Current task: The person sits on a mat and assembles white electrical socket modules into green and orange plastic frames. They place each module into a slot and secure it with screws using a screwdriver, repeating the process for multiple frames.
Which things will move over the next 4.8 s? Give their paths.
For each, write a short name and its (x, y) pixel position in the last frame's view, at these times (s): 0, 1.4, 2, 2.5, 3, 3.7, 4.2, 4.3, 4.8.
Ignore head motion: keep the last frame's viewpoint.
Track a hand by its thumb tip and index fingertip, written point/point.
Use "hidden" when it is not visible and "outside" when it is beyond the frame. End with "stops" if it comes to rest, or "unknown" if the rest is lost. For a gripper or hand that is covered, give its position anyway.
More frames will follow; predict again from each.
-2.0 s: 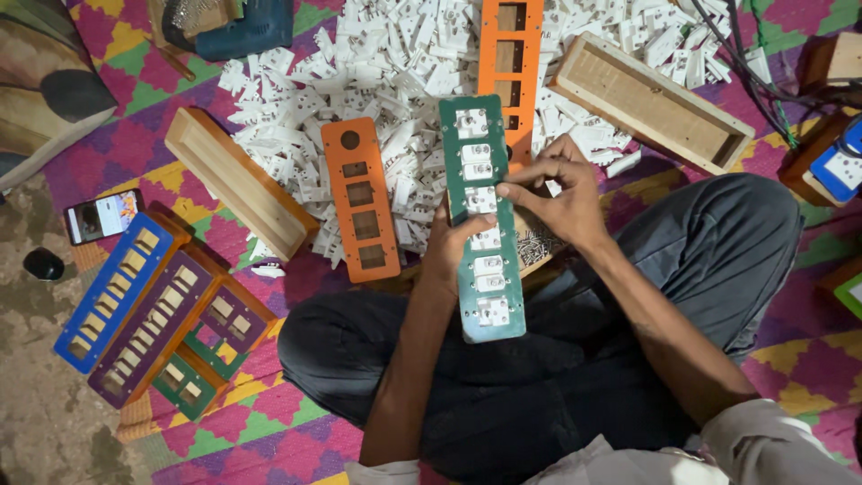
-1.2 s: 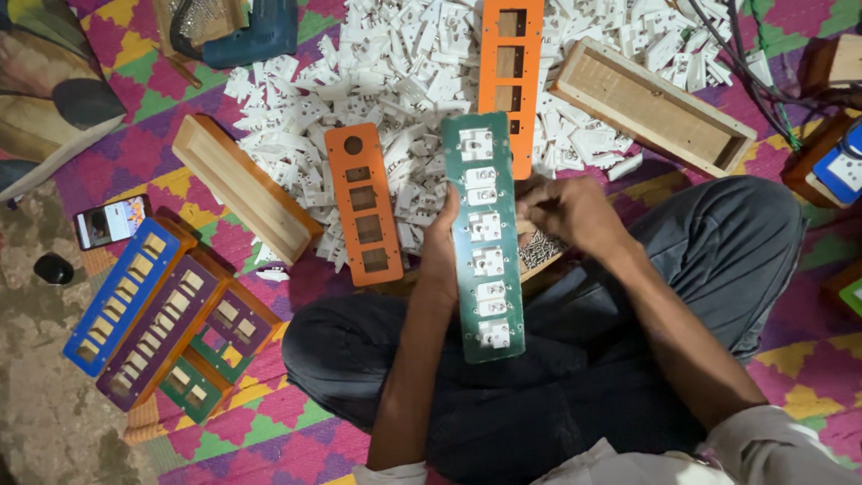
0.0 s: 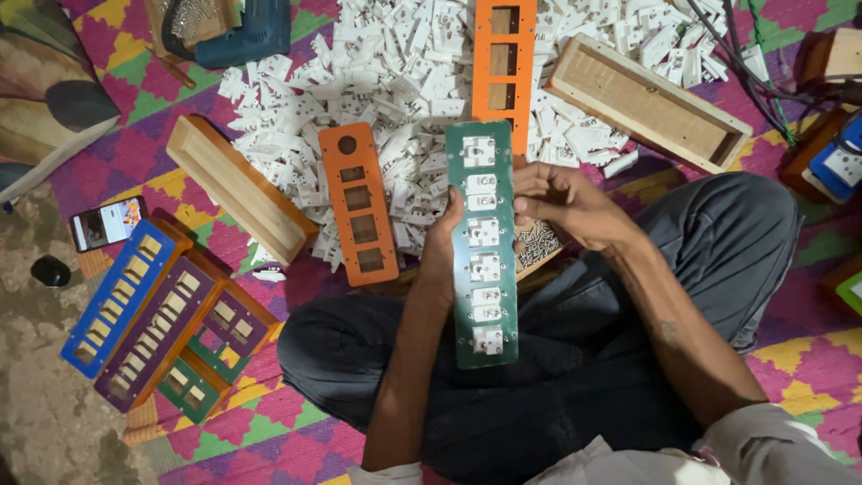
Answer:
green faceplate fitted with white modules: (482, 244) (475, 236) (492, 240) (471, 229) (473, 235) (482, 244) (480, 241) (478, 243) (467, 234)
left hand: (448, 188)/(507, 195) (442, 181)/(495, 189) (461, 187)/(518, 198) (447, 184)/(489, 187) (450, 184)/(487, 188) (450, 187)/(502, 190) (445, 185)/(498, 189) (446, 186)/(493, 187) (438, 183)/(486, 178)
right hand: (518, 207)/(505, 187) (530, 227)/(523, 214) (521, 190)/(519, 169) (501, 272)/(494, 261) (514, 193)/(511, 188) (504, 194)/(509, 180) (500, 204)/(502, 177) (498, 203)/(500, 183) (527, 231)/(527, 226)

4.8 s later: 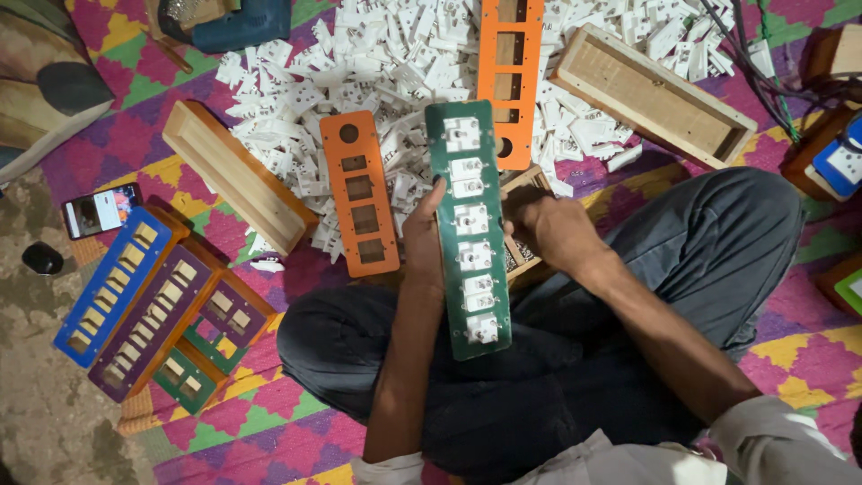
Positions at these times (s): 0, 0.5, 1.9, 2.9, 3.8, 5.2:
green faceplate fitted with white modules: (469, 230) (498, 245) (476, 238) (461, 234) (474, 243) (479, 234)
left hand: (440, 179)/(488, 175) (474, 188)/(521, 187) (454, 187)/(479, 189) (437, 183)/(466, 185) (457, 189)/(485, 188) (471, 193)/(476, 164)
right hand: (528, 228)/(528, 224) (538, 163)/(523, 162) (498, 256)/(490, 247) (507, 265)/(500, 257) (517, 180)/(515, 175) (515, 174)/(521, 151)

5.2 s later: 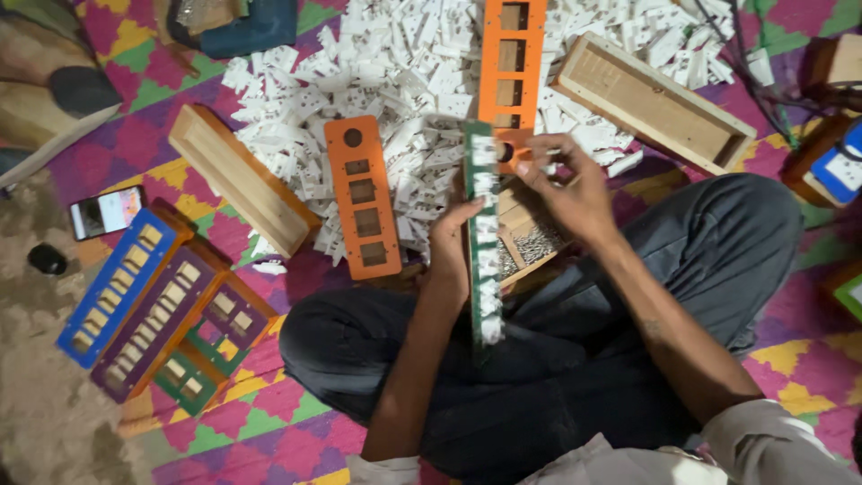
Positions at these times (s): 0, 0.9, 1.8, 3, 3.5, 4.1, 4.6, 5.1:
green faceplate fitted with white modules: (482, 236) (627, 102) (338, 31) stops
long wooden box: (653, 105) (620, 109) (349, 41) stops
long orange faceplate: (510, 74) (510, 74) (510, 74) (716, 105) (585, 176) (480, 130) (497, 150) (471, 118)
long wooden box: hidden (502, 92) (502, 92) (699, 105) (733, 93) stops
white socket module: hidden hidden hidden hidden hidden hidden (510, 193) (492, 195)
left hand: (475, 194)/(480, 165) (436, 190)/(471, 171) (464, 187)/(474, 176) (443, 190)/(454, 189) (487, 196)/(494, 183) (445, 177)/(467, 149) (490, 191)/(507, 166) (514, 201)/(490, 170)
right hand: (519, 176)/(526, 153) (610, 143)/(641, 38) unknown

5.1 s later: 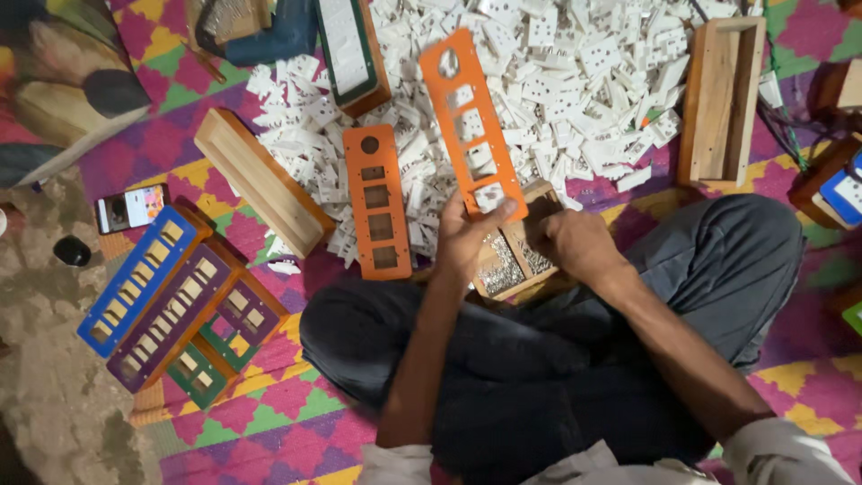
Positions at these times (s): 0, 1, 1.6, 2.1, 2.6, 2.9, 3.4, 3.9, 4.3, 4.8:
long orange faceplate: (471, 125) (504, 121) (464, 106) (462, 116) (466, 118) (486, 131) (496, 133) (486, 133) (471, 121) (468, 149)
white socket module: (490, 198) (511, 202) (480, 183) (482, 179) (482, 180) (497, 188) (500, 193) (492, 191) (479, 187) (486, 212)
left hand: (511, 203)/(489, 175) (531, 213)/(518, 184) (499, 191)/(489, 177) (497, 192)/(488, 178) (499, 195)/(489, 179) (508, 202)/(501, 185) (509, 205)/(503, 191) (500, 205)/(491, 189) (495, 205)/(480, 175) (490, 198)/(479, 179)
right hand: (541, 245)/(539, 239) (539, 202)/(524, 200) (519, 259)/(509, 250) (514, 284)/(493, 255) (510, 277)/(500, 255) (527, 193)/(525, 188) (523, 198)/(521, 192) (512, 215)/(518, 191) (549, 199)/(556, 176) (592, 157)/(595, 135)

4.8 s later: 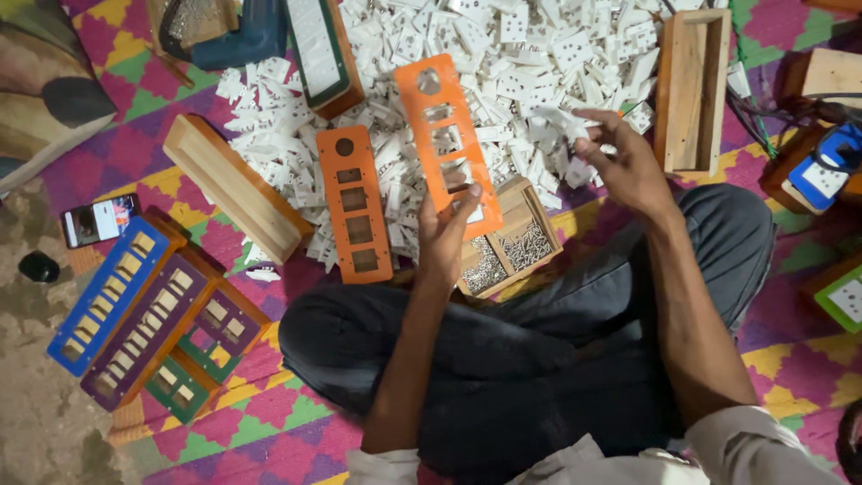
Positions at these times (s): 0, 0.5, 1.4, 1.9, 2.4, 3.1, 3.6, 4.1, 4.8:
long orange faceplate: (448, 147) (490, 146) (466, 139) (494, 147) (509, 130) (494, 137) (478, 132) (446, 144) (487, 138)
white socket module: (469, 210) (488, 223) (478, 220) (490, 224) (493, 214) (491, 218) (484, 213) (468, 214) (484, 215)
white switch module: (571, 127) (521, 178) (470, 189) (491, 196) (496, 190) (492, 191) (482, 186) (459, 185) (485, 192)
left hand: (473, 196)/(461, 177) (504, 213)/(478, 173) (487, 204)/(476, 179) (504, 208)/(492, 181) (509, 203)/(501, 181) (507, 206)/(499, 181) (493, 198)/(484, 175) (474, 195)/(461, 175) (489, 205)/(482, 185)
right hand: (575, 151)/(577, 129) (532, 168)/(517, 173) (518, 223)/(516, 216) (522, 182)/(519, 201) (523, 187)/(525, 209) (515, 187)/(508, 182) (530, 206)/(524, 214) (492, 280)/(484, 263) (506, 193)/(502, 189)

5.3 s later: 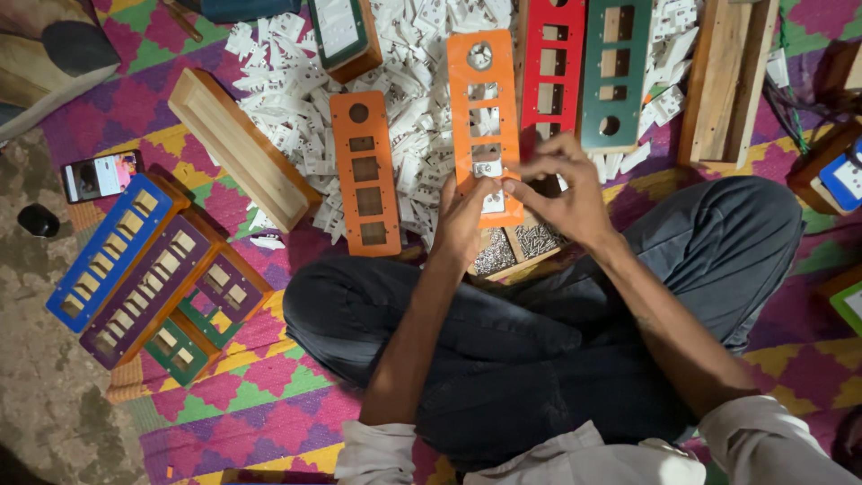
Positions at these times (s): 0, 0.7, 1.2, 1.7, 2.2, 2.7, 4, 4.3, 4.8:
long orange faceplate: (485, 128) (483, 124) (447, 128) (457, 127) (451, 126) (482, 126) (518, 131) (526, 131) (550, 128)
wooden box with red faceplate: (551, 70) (551, 70) (565, 48) (673, 53) (669, 60) stops
wooden box with empty green faceplate: (616, 63) (616, 63) (632, 45) (754, 68) stops
white socket module: (492, 202) (490, 199) (470, 191) (478, 193) (473, 191) (489, 198) (505, 209) (507, 211) (516, 214)
white switch module: (488, 168) (485, 166) (458, 162) (467, 164) (462, 162) (484, 165) (509, 175) (513, 179) (526, 182)
white switch module: hidden hidden hidden hidden hidden (575, 126) (512, 158) (518, 160) (533, 166)
left hand: (496, 180)/(479, 163) (490, 181)/(483, 158) (469, 175)/(458, 151) (478, 175)/(469, 151) (477, 172)/(463, 151) (496, 181)/(481, 149) (513, 188)/(509, 156) (520, 194)/(514, 156) (526, 193)/(518, 149)
right hand: (510, 190)/(520, 168) (509, 192)/(517, 174) (524, 87)/(524, 35) (624, 84)/(617, 50) (558, 163)/(565, 160) (576, 143)/(579, 126) (545, 180)/(551, 176) (547, 167)/(544, 162) (576, 147)/(556, 149)

